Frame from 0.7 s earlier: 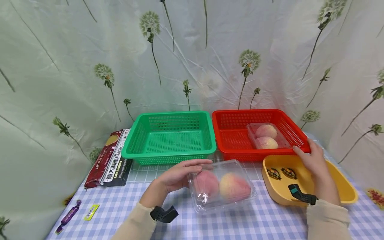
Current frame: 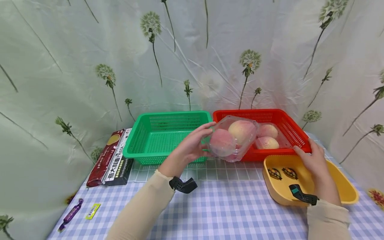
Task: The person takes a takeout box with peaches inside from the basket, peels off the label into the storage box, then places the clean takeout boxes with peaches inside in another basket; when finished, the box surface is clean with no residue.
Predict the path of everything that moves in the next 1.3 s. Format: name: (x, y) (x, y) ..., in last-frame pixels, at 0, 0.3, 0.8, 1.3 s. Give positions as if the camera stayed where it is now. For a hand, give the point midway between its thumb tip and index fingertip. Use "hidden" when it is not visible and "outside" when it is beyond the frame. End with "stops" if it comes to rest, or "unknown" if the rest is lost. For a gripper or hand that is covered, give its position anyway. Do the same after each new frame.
clear plastic box with two peaches: (233, 138) (236, 130) (244, 130) hidden
left hand: (213, 126) (221, 119) (235, 120) unknown

